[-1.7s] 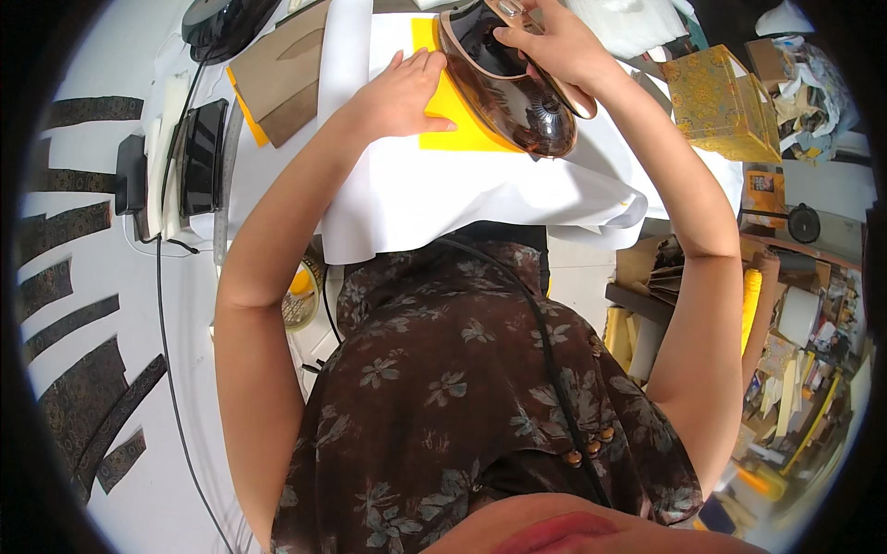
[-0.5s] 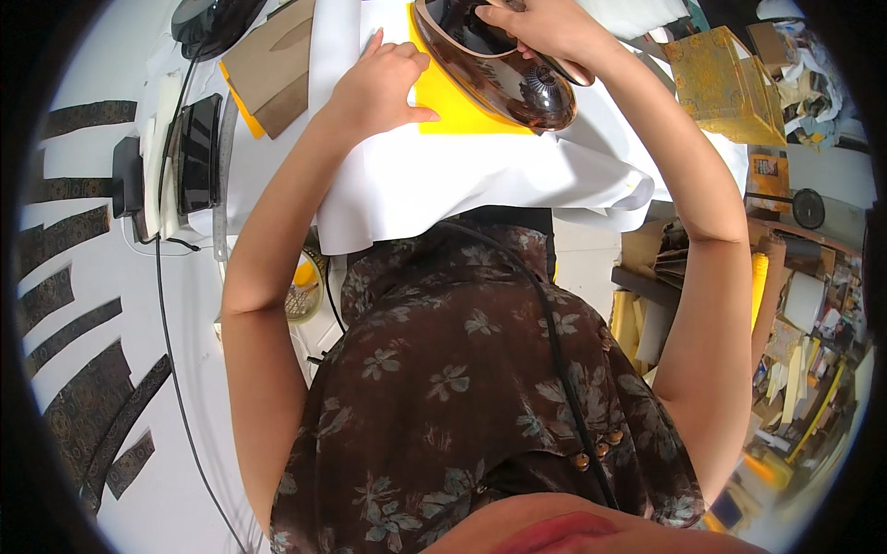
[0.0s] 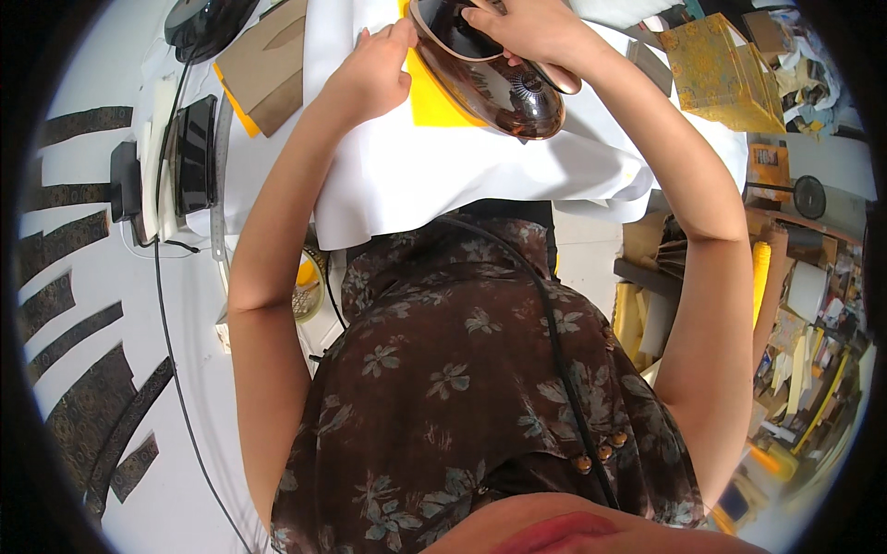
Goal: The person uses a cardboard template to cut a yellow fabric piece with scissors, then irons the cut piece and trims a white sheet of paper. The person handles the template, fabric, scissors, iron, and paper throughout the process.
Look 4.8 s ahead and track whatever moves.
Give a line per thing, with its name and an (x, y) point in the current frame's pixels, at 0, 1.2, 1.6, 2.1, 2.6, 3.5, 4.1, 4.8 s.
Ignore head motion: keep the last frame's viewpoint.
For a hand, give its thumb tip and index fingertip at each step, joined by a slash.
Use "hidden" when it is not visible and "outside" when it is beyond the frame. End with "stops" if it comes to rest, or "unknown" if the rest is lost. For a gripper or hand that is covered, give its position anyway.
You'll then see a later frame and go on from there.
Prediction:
brown and copper iron: (488, 61) (494, 63) (510, 60) (471, 60) (473, 28) hidden hidden hidden
left hand: (399, 73)/(407, 44) (407, 59)/(410, 47) (421, 61)/(421, 46) (476, 26)/outside (457, 2)/outside unknown
right hand: (474, 8)/outside (481, 7)/outside outside (503, 60)/(494, 42) (562, 111)/(575, 85) (606, 106)/(609, 85) (566, 95)/(570, 71) (574, 104)/(577, 84)

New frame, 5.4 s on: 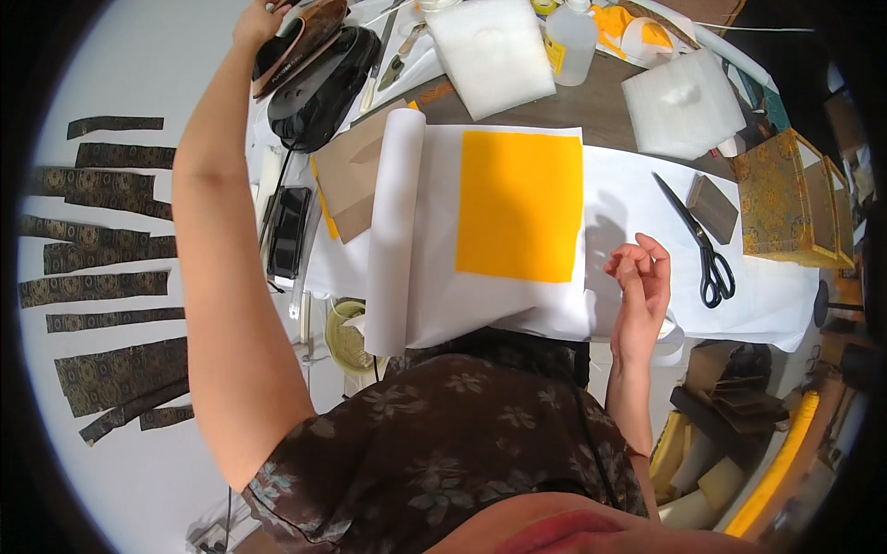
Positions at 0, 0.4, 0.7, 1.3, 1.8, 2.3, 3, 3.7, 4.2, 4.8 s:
brown and copper iron: (297, 39) (309, 62) (311, 91) (311, 91) (311, 91) (311, 91) hidden hidden hidden hidden
black tailor's scissors: (700, 238) (700, 238) (700, 238) (700, 238) (700, 238) (700, 238) (703, 237) (653, 279) (640, 278) (635, 279)
roll of white paper: (394, 230) (394, 230) (394, 230) (394, 230) (394, 230) (394, 230) (394, 230) (393, 258) (389, 262) (388, 264)
left hand: (287, 8)/(277, 3) (304, 23)/(290, 16) outside (491, 326)/(501, 296) (465, 331)/(512, 313) (487, 336)/(526, 315) (554, 358)/(555, 349) (545, 328)/(560, 340) stops
right hand: (625, 260)/(635, 237) (627, 270)/(638, 246) (671, 269)/(678, 254) (714, 287)/(721, 263) (660, 345)/(702, 337) (708, 338)/(711, 335) (719, 280)/(725, 260) (693, 303)/(680, 286) (682, 302)/(669, 284) (674, 304)/(663, 287)

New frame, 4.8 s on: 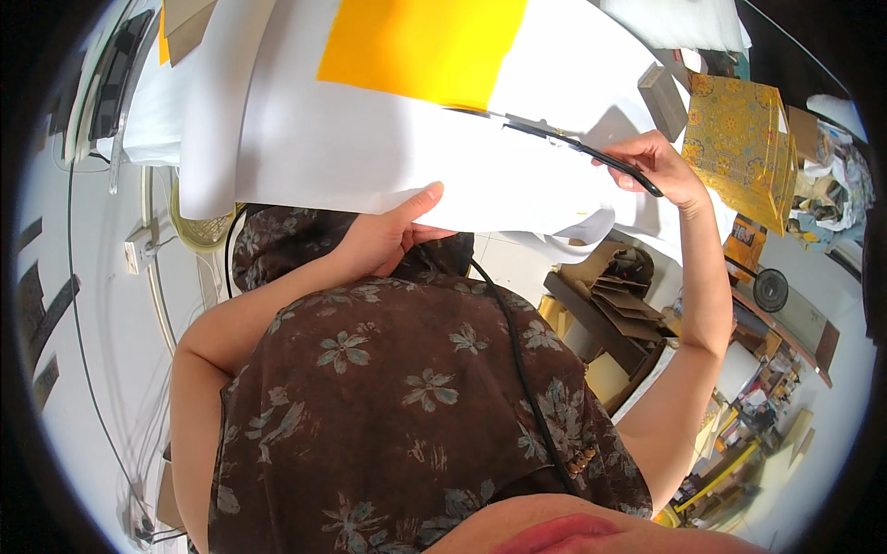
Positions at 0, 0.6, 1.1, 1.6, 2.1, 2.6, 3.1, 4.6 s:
black tailor's scissors: (565, 140) (550, 135) (545, 133) (535, 130) (516, 125) (499, 116) (477, 108) (510, 127)
yellow fabric piece: (423, 33) (423, 34) (425, 32) (424, 33) (425, 34) (426, 31) (428, 30) (438, 20)
roll of white paper: (218, 86) (218, 88) (217, 91) (217, 91) (218, 94) (215, 102) (214, 105) (272, 63)
left hand: (436, 182)/(447, 195) (442, 179)/(449, 197) (439, 174)/(452, 194) (450, 190)/(453, 202) (449, 187)/(460, 195) (452, 188)/(469, 193) (456, 186)/(472, 193) (268, 104)/(232, 29)
right hand: (611, 186)/(596, 161) (597, 181)/(581, 154) (592, 179)/(575, 152) (579, 174)/(562, 146) (560, 166)/(546, 144) (543, 155)/(529, 131) (526, 150)/(510, 126) (567, 185)/(557, 150)

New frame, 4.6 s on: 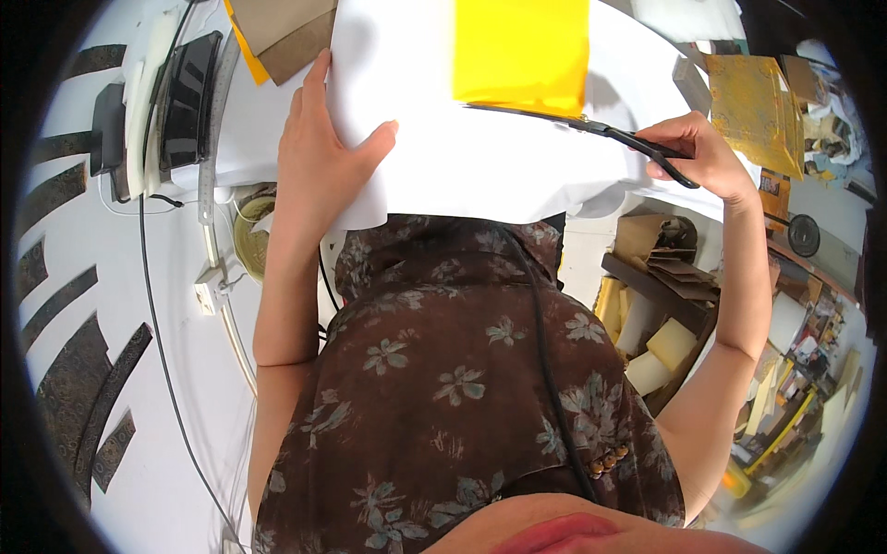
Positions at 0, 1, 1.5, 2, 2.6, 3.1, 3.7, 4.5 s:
black tailor's scissors: (599, 129) (576, 137) (604, 135) (632, 199) (585, 247) (551, 228) (540, 212) (539, 231)
yellow fabric piece: (521, 42) (512, 55) (537, 50) (570, 52) (568, 60) (567, 75) (568, 80) (562, 81)
roll of white paper: (363, 86) (355, 109) (380, 98) (401, 101) (396, 107) (382, 111) (411, 125) (419, 126)
left hand: (384, 124)/(330, 53) (383, 133)/(329, 63) (406, 123)/(338, 59) (436, 134)/(393, 89) (430, 142)/(408, 107) (420, 138)/(404, 109) (456, 162)/(421, 124) (467, 161)/(422, 122)
right hand: (645, 169)/(631, 141) (623, 168)/(609, 155) (647, 164)/(633, 162) (658, 264)/(652, 232) (617, 307)/(588, 295) (575, 288)/(553, 278) (563, 270)/(531, 265) (554, 285)/(535, 275)

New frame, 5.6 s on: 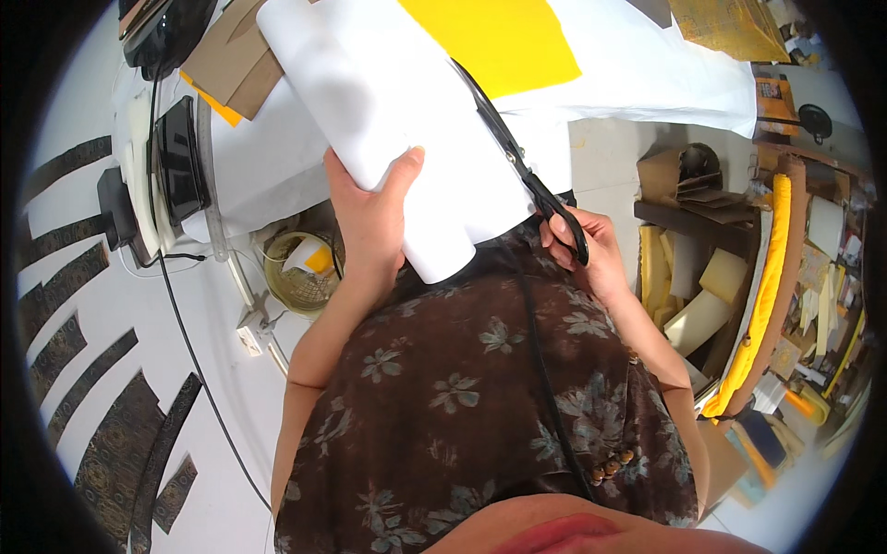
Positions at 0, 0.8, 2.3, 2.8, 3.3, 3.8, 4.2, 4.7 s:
black tailor's scissors: (518, 163) (505, 162) (485, 119) (477, 101) (473, 91) (456, 64) (447, 60) (440, 45)
yellow fabric piece: (493, 28) (485, 29) (481, 26) (481, 24) (477, 21) (473, 16) stops
left hand: (416, 153)/(369, 131) (404, 153)/(356, 134) (404, 156)/(357, 134) (409, 160)/(360, 136) (410, 159)/(361, 136) (406, 157)/(355, 131) stops
right hand: (553, 219)/(534, 213) (540, 218)/(524, 223) (518, 170)/(505, 181) (508, 143)/(488, 156) (500, 135)/(487, 146) (491, 102)/(482, 124) (479, 102)/(467, 119) (469, 78)/(458, 96)

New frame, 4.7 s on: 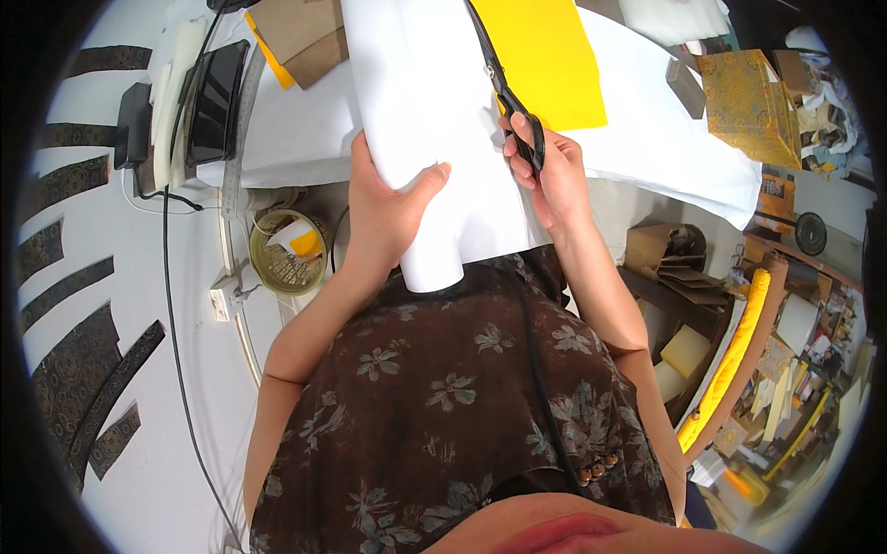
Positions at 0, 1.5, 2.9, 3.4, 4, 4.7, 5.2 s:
black tailor's scissors: (498, 78) (625, 69) (642, 103) stops
yellow fabric piece: (543, 58) (520, 77) stops
roll of white paper: (394, 133) (271, 94) hidden hidden hidden hidden hidden
left hand: (443, 170)/(397, 131) (312, 146)/(258, 38) unknown
right hand: (518, 117)/(500, 128) (637, 111)/(648, 97) unknown

